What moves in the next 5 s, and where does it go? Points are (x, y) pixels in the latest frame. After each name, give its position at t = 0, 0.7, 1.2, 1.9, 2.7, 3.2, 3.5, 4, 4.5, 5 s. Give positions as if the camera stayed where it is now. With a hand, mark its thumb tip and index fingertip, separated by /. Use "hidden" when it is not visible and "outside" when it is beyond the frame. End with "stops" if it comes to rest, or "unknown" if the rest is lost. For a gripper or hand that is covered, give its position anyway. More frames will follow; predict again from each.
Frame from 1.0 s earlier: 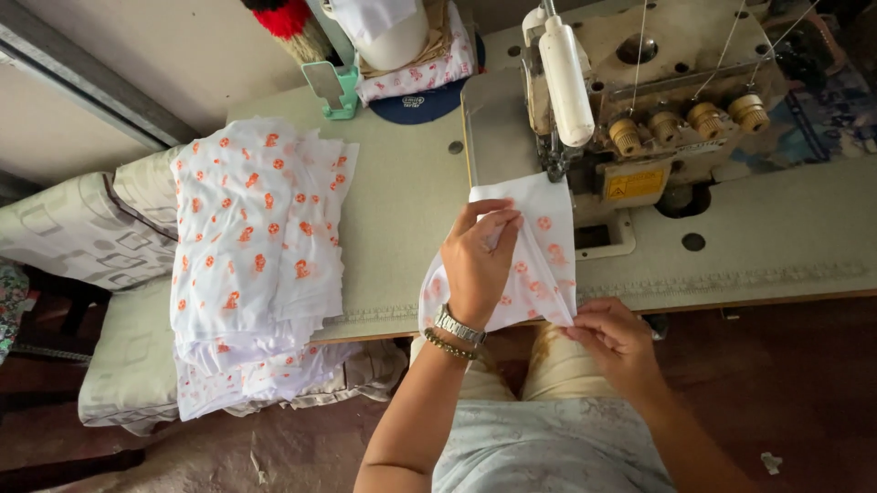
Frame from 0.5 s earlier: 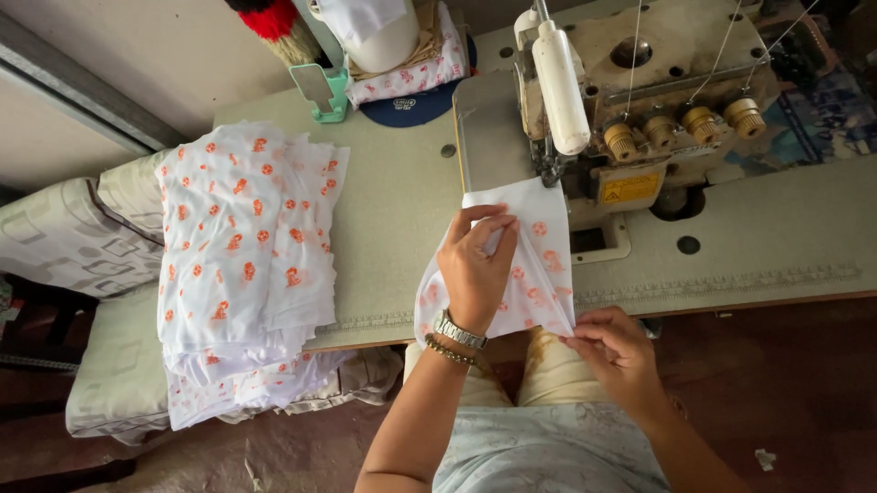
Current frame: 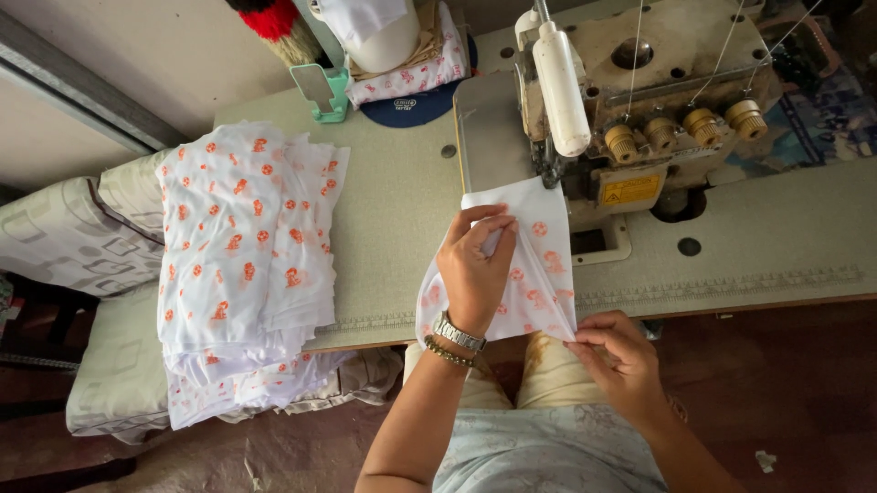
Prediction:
white fabric piece with orange print: (515, 263) (512, 248) (513, 227) (510, 204) (503, 181) (500, 165) (497, 162) (493, 158) (484, 164) (469, 198)
left hand: (510, 223)/(512, 219) (508, 196)/(499, 192) (507, 192)/(500, 193) (501, 196)/(497, 173) (495, 177)/(488, 152) (484, 163)/(476, 142) (481, 155)/(471, 136) (475, 145)/(465, 130) (465, 131)/(456, 136) (435, 174)/(422, 160)
right hand: (571, 346)/(573, 337) (568, 323)/(568, 315) (562, 297)/(565, 292) (558, 263)/(561, 257) (559, 221)/(565, 217) (567, 205)/(562, 191) (567, 209)/(564, 188) (566, 247)/(562, 228) (557, 263)/(550, 249) (550, 258)/(544, 246)

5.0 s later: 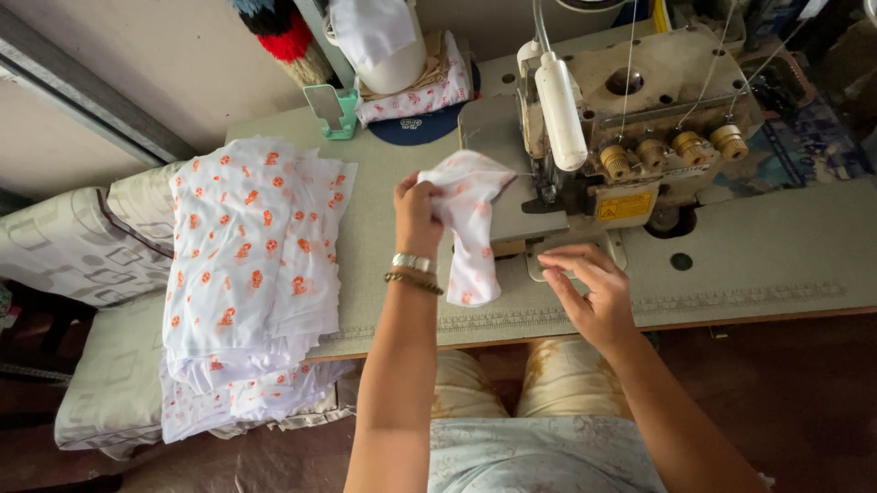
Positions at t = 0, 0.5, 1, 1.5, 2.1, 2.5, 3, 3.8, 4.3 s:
white fabric piece with orange print: (469, 212) (504, 283) (552, 283) (532, 294) (489, 368) (477, 349) (502, 296) (498, 304) (498, 307)
left hand: (437, 189)/(425, 176) (474, 291)/(481, 289) (503, 303)/(498, 302) (455, 284)/(458, 281) (457, 346)/(493, 314) (329, 262)/(348, 232) (513, 259)/(503, 204) (526, 232)/(533, 228) (529, 232)/(531, 224)
right hand: (546, 268)/(540, 257) (526, 275)/(523, 243) (580, 222)/(577, 217) (581, 294)/(582, 297) (509, 331)/(506, 301) (593, 256)/(602, 245) (548, 236)/(543, 229) (534, 231)/(541, 231) (538, 252)/(543, 249)

